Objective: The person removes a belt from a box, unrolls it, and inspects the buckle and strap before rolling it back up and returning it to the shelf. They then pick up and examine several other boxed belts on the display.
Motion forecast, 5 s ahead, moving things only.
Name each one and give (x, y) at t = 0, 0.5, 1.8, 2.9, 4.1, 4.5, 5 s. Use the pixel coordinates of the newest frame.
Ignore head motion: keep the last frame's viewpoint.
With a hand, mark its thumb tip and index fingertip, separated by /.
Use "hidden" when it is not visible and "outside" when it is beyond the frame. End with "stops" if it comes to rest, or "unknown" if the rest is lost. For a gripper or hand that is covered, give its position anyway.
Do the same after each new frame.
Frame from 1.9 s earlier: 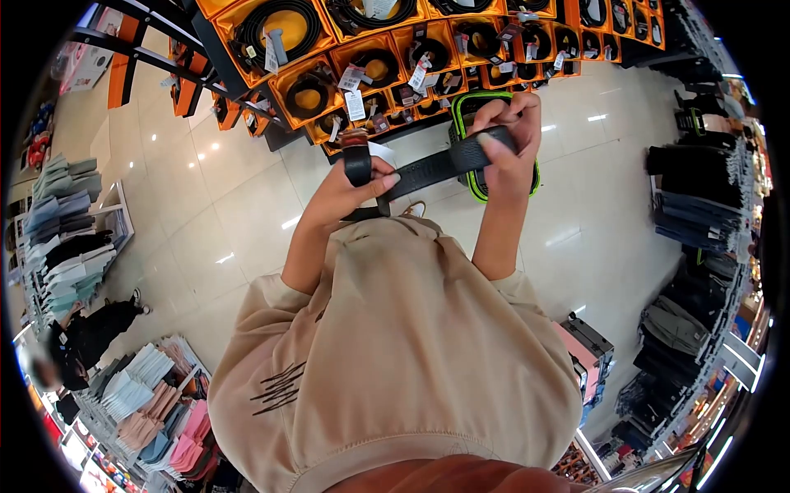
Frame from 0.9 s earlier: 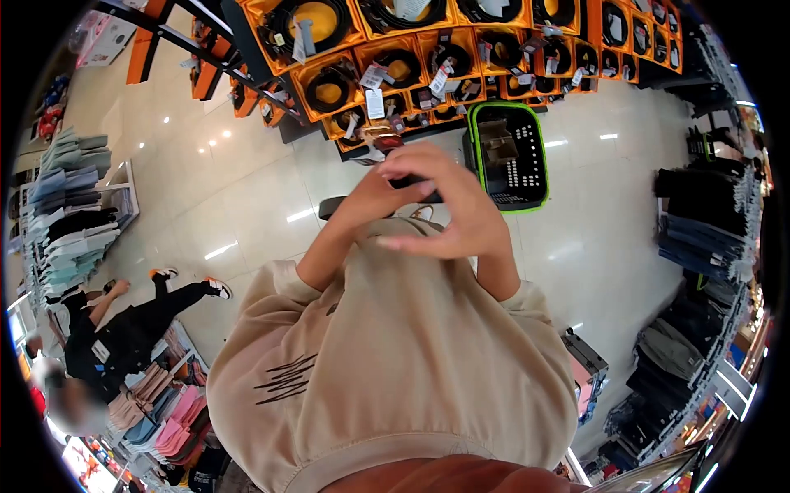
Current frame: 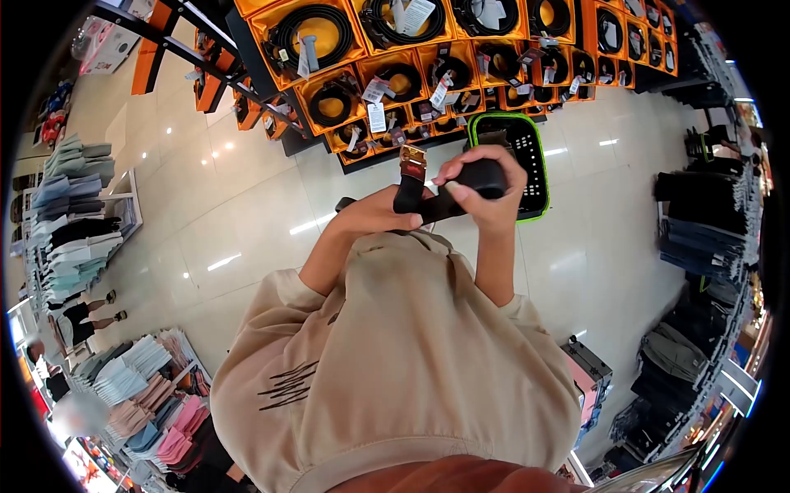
black belt with gold buckle: (467, 187) (436, 197) (423, 199) (428, 203) (416, 198) (425, 192) (422, 213)
left hand: (420, 218)/(431, 206) (418, 191)/(424, 201) (411, 217)/(423, 192) (417, 202)/(429, 188) (400, 181)/(406, 196) (398, 186)/(414, 198) (403, 212)/(427, 195)
right hand: (449, 187)/(464, 160) (419, 226)/(431, 159) (440, 192)/(430, 184) (450, 175)/(451, 186) (437, 162)/(434, 182) (459, 161)/(446, 172) (439, 175)/(442, 192)

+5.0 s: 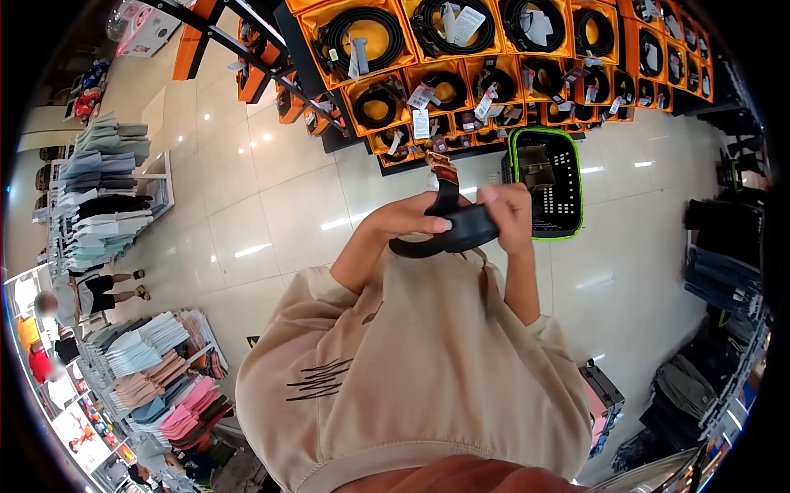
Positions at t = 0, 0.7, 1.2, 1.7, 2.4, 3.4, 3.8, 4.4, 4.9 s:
black belt with gold buckle: (464, 227) (468, 222) (451, 232) (457, 227) (470, 204) (455, 189) (445, 178) (458, 200) (473, 193)
left hand: (446, 224)/(469, 209) (447, 211)/(471, 217) (437, 217)/(452, 206) (437, 233)/(460, 211) (409, 165)/(425, 180) (446, 197)/(430, 154) (431, 175)/(422, 155) (450, 205)/(446, 165) (467, 208)/(462, 158)
right hand: (484, 191)/(485, 207) (484, 197)/(487, 196) (449, 202)/(451, 198) (463, 197)/(464, 204) (468, 187)/(484, 179) (450, 193)/(464, 180) (463, 192)/(475, 166) (504, 183)/(464, 184) (522, 190)/(481, 175)

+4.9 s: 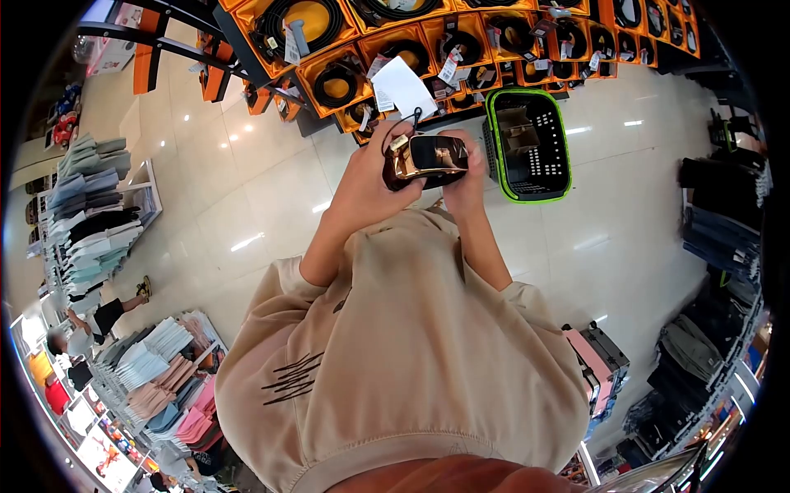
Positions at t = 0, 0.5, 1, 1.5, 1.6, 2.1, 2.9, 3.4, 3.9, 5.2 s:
black belt with gold buckle: (426, 161) (411, 179) (359, 120) outside outside outside outside outside outside outside
left hand: (421, 179)/(408, 126) (404, 207)/(420, 148) (354, 120)/(329, 65) outside outside outside outside outside outside (269, 106)/(261, 102)
right hand: (480, 153)/(437, 141) (433, 224)/(442, 121) (430, 148)/(415, 75) (391, 86)/(377, 62) (381, 76)/(369, 55) (361, 61)/(350, 47) (395, 56)/(382, 46) (400, 60)/(389, 51) (407, 59)/(395, 50) outside

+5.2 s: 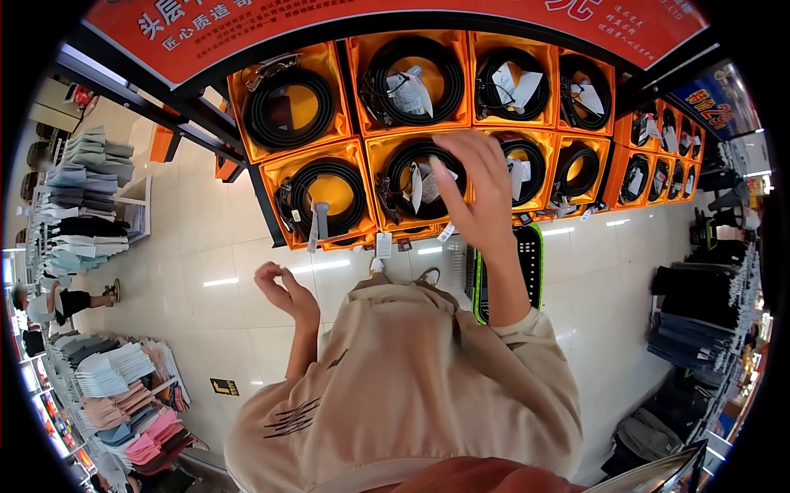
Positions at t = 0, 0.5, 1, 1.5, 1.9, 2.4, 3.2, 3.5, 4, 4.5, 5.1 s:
black belt with glossy dark buckle: (411, 81) (409, 73) (434, 76) (452, 80) (445, 77) (441, 71) (414, 77) (410, 84) stops
left hand: (285, 271)/(278, 268) (334, 325)/(334, 326) (328, 295)/(333, 296) (360, 203)/(368, 173) (402, 116)/(398, 76) (383, 114)/(391, 76) (342, 242)/(339, 220) (308, 229)/(304, 213) (363, 262)/(367, 252) (493, 255)/(498, 250) (563, 233)/(564, 220)
right hand: (441, 165)/(442, 141) (371, 114)/(396, 102) (413, 79)/(419, 74) (449, 81)/(441, 78) (457, 86)/(433, 91) (396, 95)/(416, 90) (372, 115)/(391, 91) (461, 122)/(458, 107) (564, 214)/(560, 202) (559, 175)/(574, 172) (588, 164)/(583, 172)

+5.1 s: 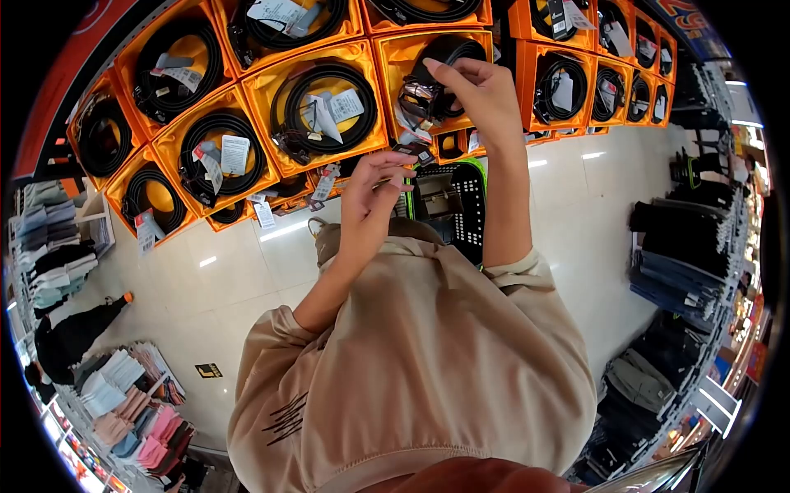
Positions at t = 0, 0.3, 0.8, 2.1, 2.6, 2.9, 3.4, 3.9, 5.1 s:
black belt with emblem buckle: (442, 76) (468, 74) (474, 71) (358, 143) (294, 192) (263, 237) (221, 281) (228, 332) (251, 320)
left hand: (400, 178)/(404, 158) (406, 179)/(407, 149) (408, 177)/(412, 145) (285, 153)/(329, 152) (239, 208)/(274, 182) (216, 236)/(241, 207) (199, 275)/(218, 258) (221, 338)/(203, 313) (242, 362)/(226, 333)
right hand: (432, 67)/(437, 81) (487, 57)/(474, 63) (505, 57)/(488, 48) (420, 176)/(393, 147) (362, 242)/(333, 210) (309, 244)/(277, 235) (238, 292)/(218, 283) (252, 353)/(238, 315) (311, 344)/(315, 292)

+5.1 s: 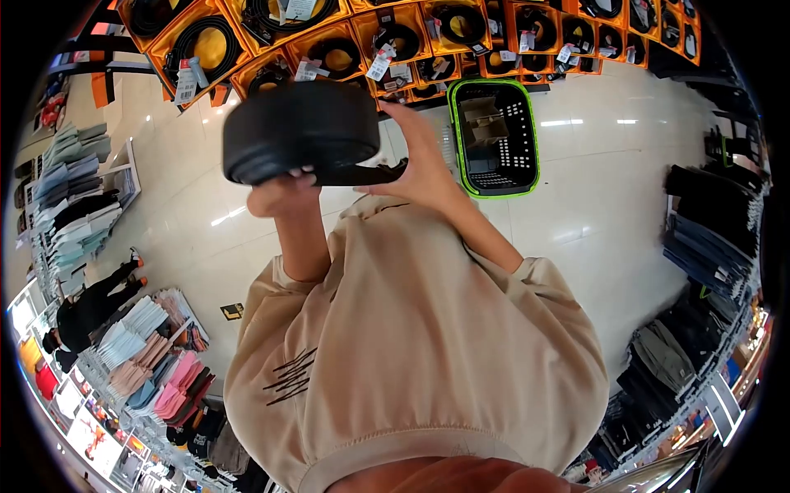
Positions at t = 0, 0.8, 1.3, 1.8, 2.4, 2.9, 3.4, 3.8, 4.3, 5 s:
black belt with emblem buckle: (302, 132) (260, 99) (348, 85) (310, 88) (313, 100) (223, 139) (230, 136) (239, 142) (245, 157) (255, 197)
left hand: (281, 184)/(269, 136) (260, 124)/(254, 87) (338, 105)/(347, 71) (276, 89)/(282, 92) (293, 105)/(305, 102) (207, 151)/(215, 125) (216, 149)/(223, 126) (219, 163)/(223, 132) (221, 177)/(230, 146) (206, 185)/(231, 203)
right hand: (369, 184)/(385, 104) (441, 126)/(397, 162) (400, 182)/(408, 162) (432, 170)/(443, 172) (387, 174)/(397, 156) (418, 170)/(428, 158) (422, 161)/(431, 150) (407, 171)/(416, 159) (409, 184)/(417, 170) (456, 182)/(471, 172)

